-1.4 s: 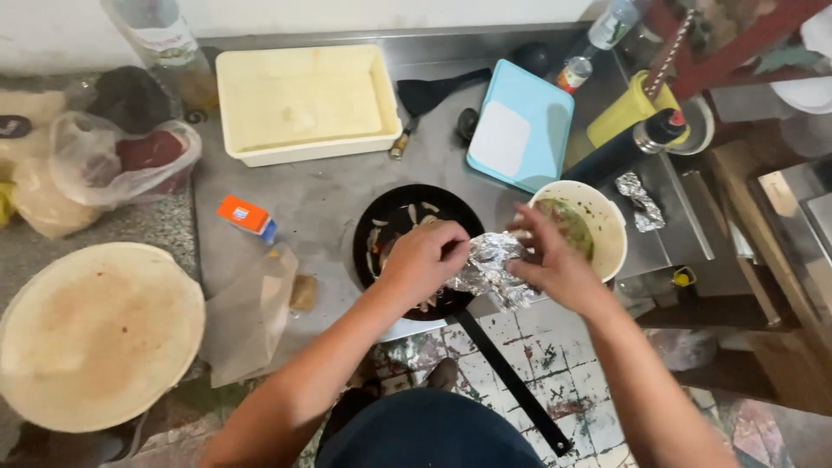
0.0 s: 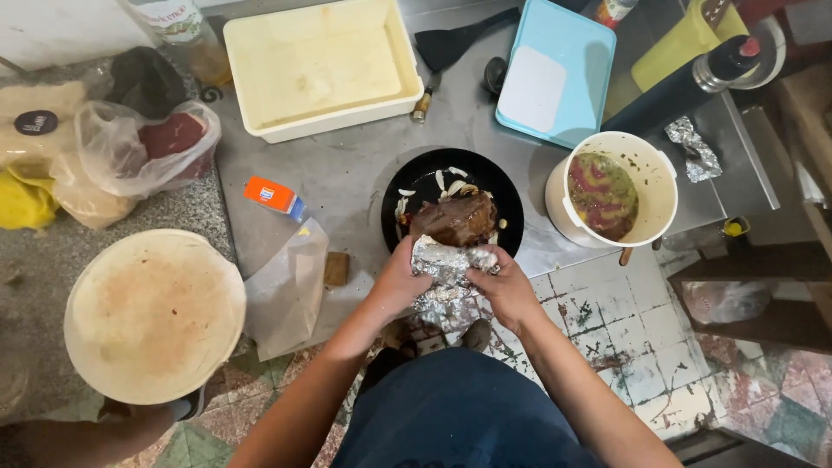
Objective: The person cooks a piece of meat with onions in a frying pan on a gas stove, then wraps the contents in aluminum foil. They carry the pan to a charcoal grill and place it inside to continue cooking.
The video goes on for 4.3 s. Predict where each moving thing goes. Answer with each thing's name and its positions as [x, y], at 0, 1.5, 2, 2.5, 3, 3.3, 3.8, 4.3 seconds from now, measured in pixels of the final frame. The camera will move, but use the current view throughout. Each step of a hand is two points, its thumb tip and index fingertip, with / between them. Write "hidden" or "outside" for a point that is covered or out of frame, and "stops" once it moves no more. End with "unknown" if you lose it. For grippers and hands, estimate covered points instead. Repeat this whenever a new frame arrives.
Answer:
shiny aluminum foil sheet: [450, 279] [428, 243] [423, 257] [420, 290] [426, 258] [438, 264] [430, 259] [433, 255]
left hand: [434, 277]/[419, 235] [394, 209]/[398, 215] [392, 217]/[392, 231] [435, 252]/[415, 263] [433, 216]/[422, 223] [417, 248]/[415, 228] [411, 241]/[408, 235] [408, 227]/[401, 220]
right hand: [466, 271]/[474, 252] [480, 292]/[474, 273] [495, 274]/[491, 262] [444, 305]/[448, 276] [443, 293]/[465, 269] [473, 279]/[470, 273] [469, 280]/[468, 274] [448, 286]/[459, 289]

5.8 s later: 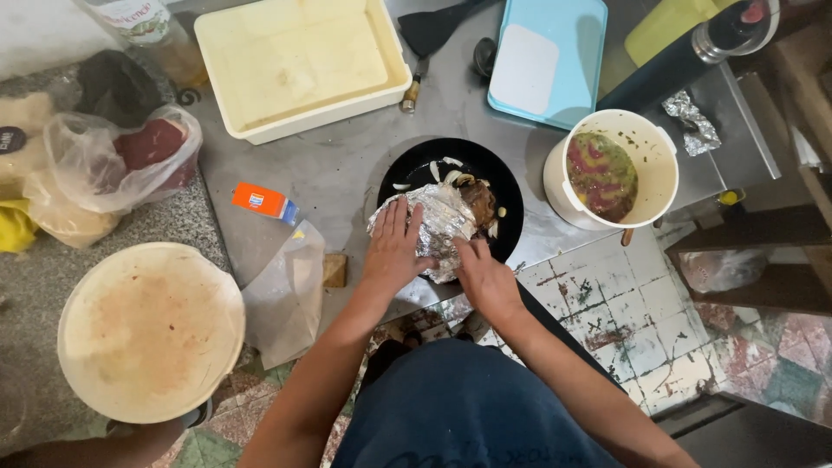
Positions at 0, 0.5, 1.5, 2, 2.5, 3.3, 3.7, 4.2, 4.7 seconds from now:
shiny aluminum foil sheet: [434, 225] [441, 216] [436, 223] [427, 223] [424, 221] [410, 227] stops
small foil scrap: hidden hidden [476, 288] [489, 285] [494, 296] [619, 287] [709, 364] [695, 303] [670, 136]
left hand: [439, 267]/[420, 208] [441, 265]/[427, 206] [457, 254]/[448, 202] [463, 263]/[456, 207] [457, 266]/[458, 212] [635, 312]/[652, 270] [742, 364]/[750, 335] [741, 351]/[748, 303] [738, 310]/[735, 284]
right hand: [458, 273]/[459, 240] [471, 264]/[477, 218] [563, 266]/[557, 236] [512, 288]/[520, 275] [507, 300]/[508, 295] [624, 301]/[626, 303] [759, 369]/[714, 340] [714, 312]/[700, 290] [701, 146]/[694, 137]

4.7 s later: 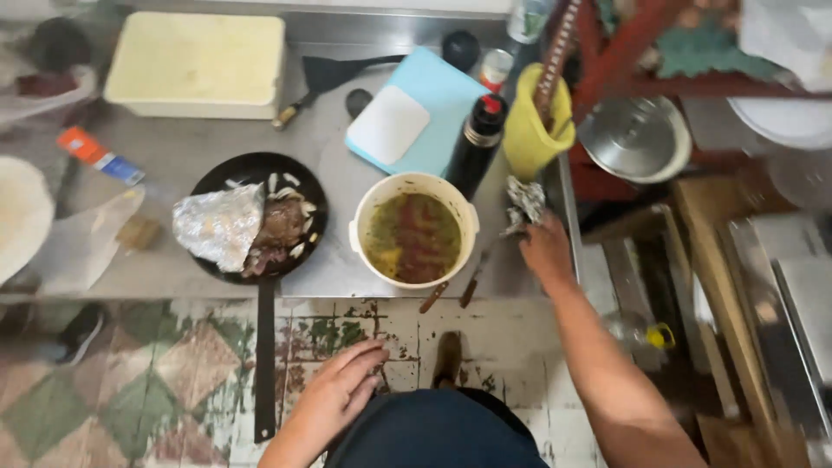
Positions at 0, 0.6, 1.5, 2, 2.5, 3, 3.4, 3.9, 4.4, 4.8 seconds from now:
crumpled stained foil sheet: [525, 202] [518, 226] [347, 276] [339, 300] [289, 249] [281, 201] [281, 202] [289, 200] [278, 195] [285, 196]
small foil scrap: [516, 227] [515, 218] [513, 203] stops
left hand: [375, 377]/[388, 349] [482, 264]/[454, 221] [293, 286]/[270, 258] [283, 335]/[278, 309] [230, 266]/[231, 265] [216, 214]/[217, 226] [244, 231]/[234, 224] [278, 231]/[236, 202] [275, 227]/[244, 202] [270, 229]/[245, 203]
right hand: [526, 242]/[524, 232] [542, 257]/[562, 239] [384, 268]/[386, 244] [369, 298]/[364, 265] [287, 195]/[342, 177] [303, 156]/[322, 152] [298, 159]/[305, 141] [315, 159]/[311, 160] [271, 255]/[277, 257] [275, 261]/[273, 267]

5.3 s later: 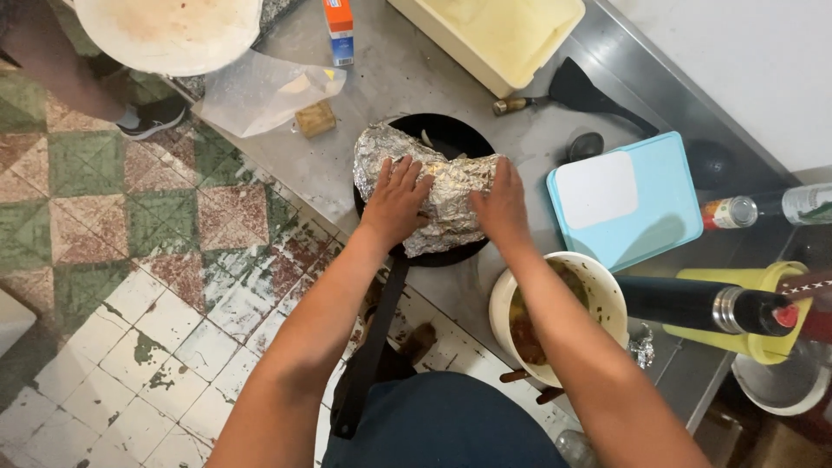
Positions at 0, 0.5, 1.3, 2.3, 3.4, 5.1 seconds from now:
shiny aluminum foil sheet: [382, 149] [379, 148] [400, 157] [376, 164] stops
crumpled stained foil sheet: [452, 202] [453, 206] [449, 209] [435, 204] stops
left hand: [426, 224]/[430, 177] [430, 190]/[416, 156] [420, 180]/[382, 122] [317, 390]/[322, 372] [167, 339]/[185, 322] unknown
right hand: [471, 194]/[496, 162] [491, 192]/[499, 178] [484, 198]/[508, 177] [438, 379]/[427, 356] [327, 343]/[317, 342] [217, 242]/[252, 241]

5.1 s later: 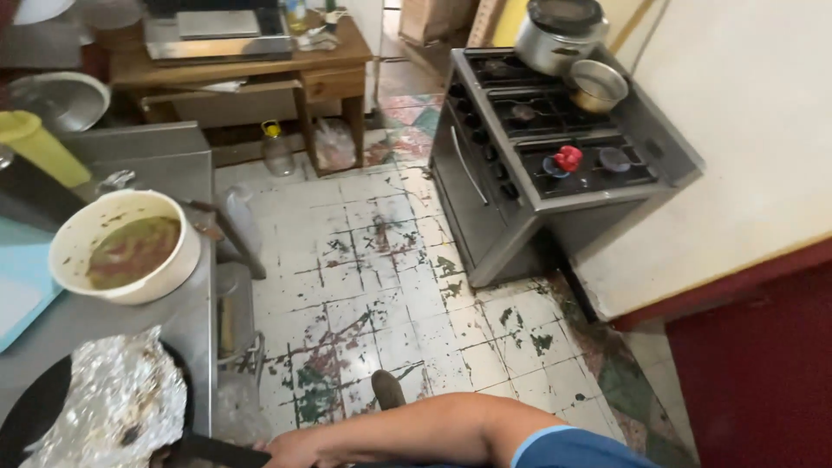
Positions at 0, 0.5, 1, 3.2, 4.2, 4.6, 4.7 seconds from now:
black frying pan: [94, 416] [97, 424] [101, 433] hidden hidden hidden hidden
metal fork with dark handle: hidden hidden hidden [536, 210] [603, 165] stops
right hand: outside/[258, 465] outside/[261, 466] [307, 465]/outside [530, 205]/[530, 199] [615, 175]/[610, 169] [611, 169]/[606, 168] [610, 169]/[606, 168]

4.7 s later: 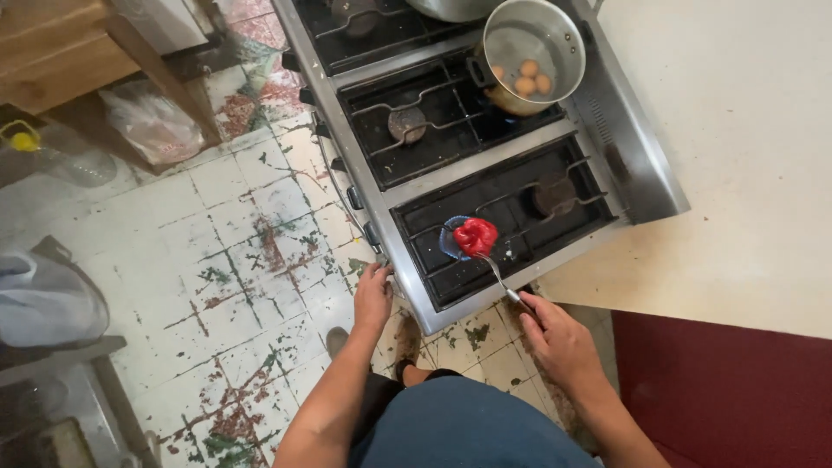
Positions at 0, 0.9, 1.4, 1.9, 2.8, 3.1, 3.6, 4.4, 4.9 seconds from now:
metal fork with dark handle: [508, 291] [516, 301] [497, 290] [495, 286] [503, 271] [498, 273] [491, 276] [507, 269] [521, 260]
left hand: [382, 287]/[391, 269] [385, 287]/[386, 271] [356, 340]/[359, 332] [326, 368]/[333, 362] [317, 376]/[328, 367] stops
right hand: [525, 319]/[522, 297] [527, 334]/[528, 314] [509, 316]/[508, 299] [506, 307]/[502, 293] [519, 298]/[514, 285] [513, 299]/[506, 288] [502, 301]/[496, 286] [522, 284]/[513, 274] [544, 269]/[531, 268]

